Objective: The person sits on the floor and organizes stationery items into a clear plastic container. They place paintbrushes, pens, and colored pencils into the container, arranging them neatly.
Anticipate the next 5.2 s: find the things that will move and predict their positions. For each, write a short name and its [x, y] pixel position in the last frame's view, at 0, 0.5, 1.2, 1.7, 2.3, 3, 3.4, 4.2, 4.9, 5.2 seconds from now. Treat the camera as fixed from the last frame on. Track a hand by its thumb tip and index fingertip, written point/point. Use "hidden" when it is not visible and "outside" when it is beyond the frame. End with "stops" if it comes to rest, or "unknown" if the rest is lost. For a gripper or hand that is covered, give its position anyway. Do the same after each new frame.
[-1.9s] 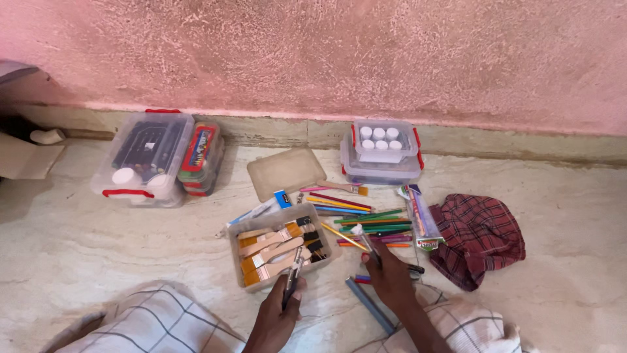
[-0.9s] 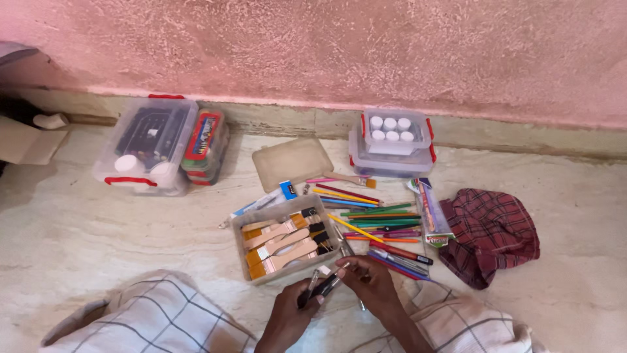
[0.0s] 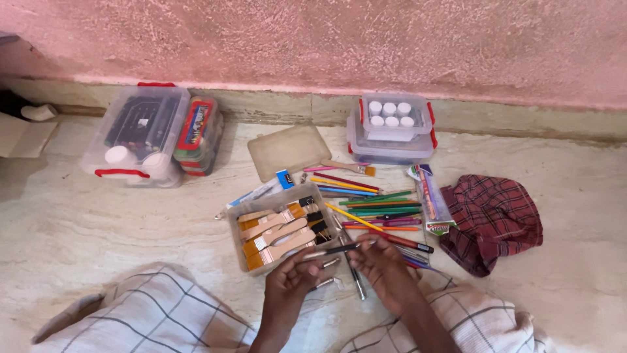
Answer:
black and silver pencil extender: [335, 250] [286, 275] [256, 248] [253, 245] [239, 250] [253, 242] [269, 244] [240, 274] [241, 240] [240, 236]
light blue colored pencil: [347, 191] [347, 191] [347, 196] [333, 242] [308, 270] [316, 280] [319, 281] [287, 311] [284, 282] [285, 282]
dark red colored pencil: [347, 181] [347, 181] [336, 189] [348, 197] stops
left hand: [315, 268]/[313, 249] [282, 250]/[295, 240] [278, 240]/[293, 234] [265, 246]/[283, 247] [257, 252]/[274, 252] [283, 257]/[290, 257] [297, 271]/[300, 259] [210, 250]/[233, 277] [230, 252]/[263, 231] [245, 251]/[262, 230]
right hand: [366, 245]/[362, 242] [367, 212]/[365, 206] [363, 201]/[360, 195] [371, 274]/[365, 251] [352, 298]/[344, 275] [344, 304]/[336, 299] [340, 300]/[335, 289] [302, 330]/[303, 344] [300, 301]/[293, 307] [303, 302]/[294, 308]

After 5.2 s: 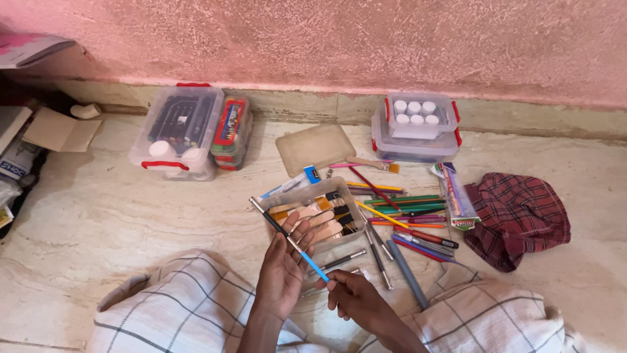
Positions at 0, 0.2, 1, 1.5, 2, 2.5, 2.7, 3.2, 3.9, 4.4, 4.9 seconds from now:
black and silver pencil extender: [273, 222] [265, 226] [312, 244] [289, 232] [288, 233] [287, 229] [290, 227] [292, 227] [432, 271] [430, 255] [397, 256]
light blue colored pencil: [315, 267] [318, 274] [351, 224] [326, 277] [328, 274] [324, 277] [322, 281] [319, 281] [337, 244] [339, 231] [341, 235]
left hand: [279, 235]/[293, 218] [274, 234]/[285, 223] [306, 238]/[318, 242] [286, 235]/[296, 232] [286, 236]/[294, 234] [287, 235]/[295, 236] [292, 237]/[298, 236] [294, 239]/[301, 239] [246, 233]/[273, 220] [257, 234]/[282, 223] [312, 250]/[308, 225]
right hand: [331, 286]/[323, 292] [338, 293]/[334, 296] [353, 247]/[335, 247] [343, 294]/[340, 283] [347, 294]/[343, 280] [342, 298]/[336, 297] [333, 299]/[324, 310] [332, 299]/[324, 312] [342, 247]/[337, 244] [336, 233]/[330, 229] [350, 241]/[353, 230]

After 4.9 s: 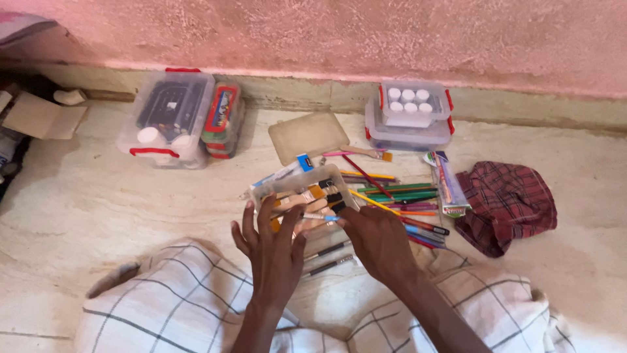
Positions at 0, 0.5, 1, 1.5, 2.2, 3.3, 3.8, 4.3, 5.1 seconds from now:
black and silver pencil extender: [389, 239] [358, 240] [326, 242] [322, 245] [230, 203] [308, 250] [293, 272] [330, 239] [310, 239]
pair of black and silver pencil extenders: [327, 259] [327, 259] [327, 259] [327, 259] [327, 259] [327, 259] [337, 259] [326, 246] [305, 240]
pair of black and silver pencil extenders: [371, 231] [371, 231] [371, 231] [371, 231] [371, 231] [371, 231] [376, 233] [380, 236] [333, 254]
light blue colored pencil: [333, 219] [421, 237] [422, 249] [424, 241] [463, 211] [385, 191] [394, 197] stops
left hand: [304, 235]/[300, 209] [311, 237]/[314, 229] [307, 245]/[302, 239] [312, 245]/[305, 247] [229, 203]/[228, 201] [312, 239]/[311, 231] [325, 274]/[324, 258] [330, 257]/[325, 260] [324, 244]/[319, 234]
right hand: [343, 225]/[345, 213] [344, 234]/[348, 229] [344, 249]/[346, 247] [355, 253]/[349, 244] [405, 212]/[405, 202] [398, 233]/[405, 211] [368, 250]/[378, 223] [376, 254]/[383, 250] [353, 256]/[350, 251]

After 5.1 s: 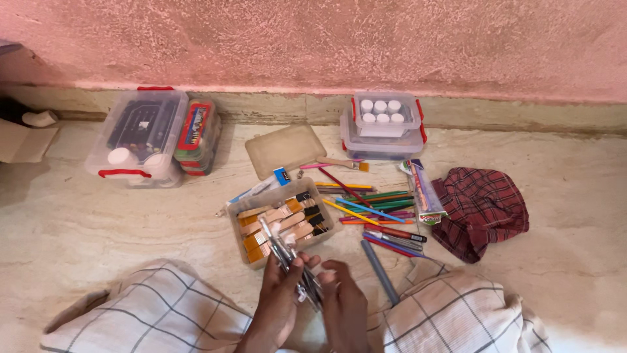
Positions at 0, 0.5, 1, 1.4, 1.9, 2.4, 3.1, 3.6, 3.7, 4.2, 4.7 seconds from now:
black and silver pencil extender: [284, 258] [310, 271] [318, 274] [338, 246] [357, 217] [313, 217] [291, 268] stops
pair of black and silver pencil extenders: [279, 259] [303, 270] [309, 276] [333, 244] [351, 216] [309, 217] [290, 251] [288, 259] [293, 260] stops
pair of black and silver pencil extenders: [302, 275] [316, 269] [321, 271] [340, 247] [360, 218] [309, 210] [285, 242] [281, 245] [281, 244] [285, 246] [294, 248]
left hand: [299, 262]/[296, 251] [326, 274]/[325, 260] [328, 293]/[329, 278] [262, 246]/[290, 240] [275, 266]/[277, 238] [279, 280]/[285, 268] [260, 252]/[256, 233] [261, 247]/[258, 230] [262, 248]/[258, 230] [262, 246]/[258, 229] [264, 250]/[252, 215]
right hand: [329, 273]/[327, 267] [335, 259]/[322, 260] [313, 264]/[304, 267] [345, 233]/[344, 225] [350, 217]/[350, 215] [324, 235]/[323, 226] [306, 259]/[299, 251] [305, 252]/[294, 241] [301, 248]/[290, 239] [309, 250]/[293, 241] [340, 197]/[331, 192]

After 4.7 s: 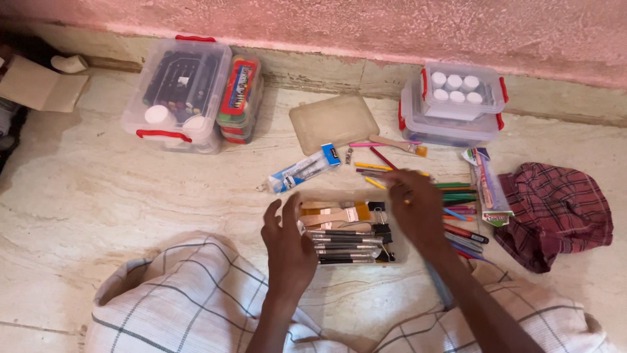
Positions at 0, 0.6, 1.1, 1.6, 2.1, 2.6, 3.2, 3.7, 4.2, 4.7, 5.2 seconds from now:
light blue colored pencil: [454, 214] [454, 214] [454, 214] [454, 214] [454, 214] [454, 214] hidden hidden [426, 249] [435, 293] [416, 258]
yellow colored pencil: [378, 184] [378, 184] [378, 184] [378, 184] [378, 184] [378, 184] [508, 257] [546, 280] outside outside outside
dark red colored pencil: [386, 161] [386, 161] [381, 156] [405, 158] stops
left hand: [304, 239]/[294, 199] [282, 251]/[275, 209] [300, 240]/[287, 207] [297, 238]/[289, 208] [296, 238]/[288, 208] [289, 237]/[285, 209] [306, 247]/[293, 220] [350, 259]/[348, 231] [339, 251]/[356, 221] [372, 271]/[375, 260] [375, 267]/[379, 249]
right hand: [395, 186]/[386, 180] [398, 187]/[385, 176] [393, 176]/[393, 172] [367, 194]/[364, 187] [348, 221]/[343, 215] [419, 218]/[423, 190] [435, 220]/[434, 210] [433, 218]/[431, 215] [435, 254]/[437, 228] [442, 268]/[437, 255] [403, 249]/[409, 236]

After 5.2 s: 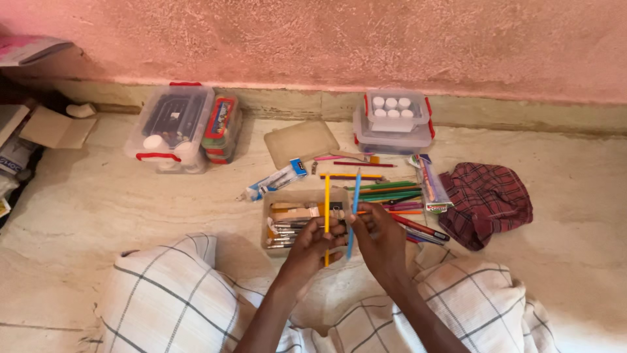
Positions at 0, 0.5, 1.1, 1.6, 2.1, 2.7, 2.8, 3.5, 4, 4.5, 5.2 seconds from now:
light blue colored pencil: [354, 215] [324, 221] [311, 218] [309, 223] [305, 220] [305, 222] [300, 216] [323, 232] [329, 244] [331, 246] [281, 230]
yellow colored pencil: [327, 220] [319, 218] [309, 213] [304, 219] [300, 222] [298, 222] [295, 220] [317, 228] [323, 239] [325, 241] [276, 229]
dark green colored pencil: [383, 185] [383, 185] [378, 191] [382, 188] [323, 193] [309, 223] [303, 214] [327, 234] [333, 245] [335, 248] [286, 228]
light green colored pencil: [381, 188] [381, 188] [377, 194] [384, 191] [341, 204] [322, 206] [312, 214] [329, 238] [337, 248] [338, 250] [290, 228]
left hand: [334, 236]/[338, 223] [326, 230]/[327, 214] [313, 231]/[315, 218] [310, 236]/[315, 219] [309, 230]/[315, 218] [309, 238]/[313, 217] [307, 236]/[312, 216] [323, 251]/[334, 241] [312, 233]/[316, 216] [335, 259]/[338, 238] [277, 219]/[282, 212]
right hand: [353, 218]/[357, 210] [366, 198]/[365, 194] [371, 203]/[369, 190] [367, 195]/[362, 191] [339, 247]/[331, 235] [329, 253]/[311, 231] [322, 254]/[300, 233] [328, 217]/[319, 215] [328, 246]/[328, 240] [333, 261]/[329, 253] [308, 253]/[307, 263]

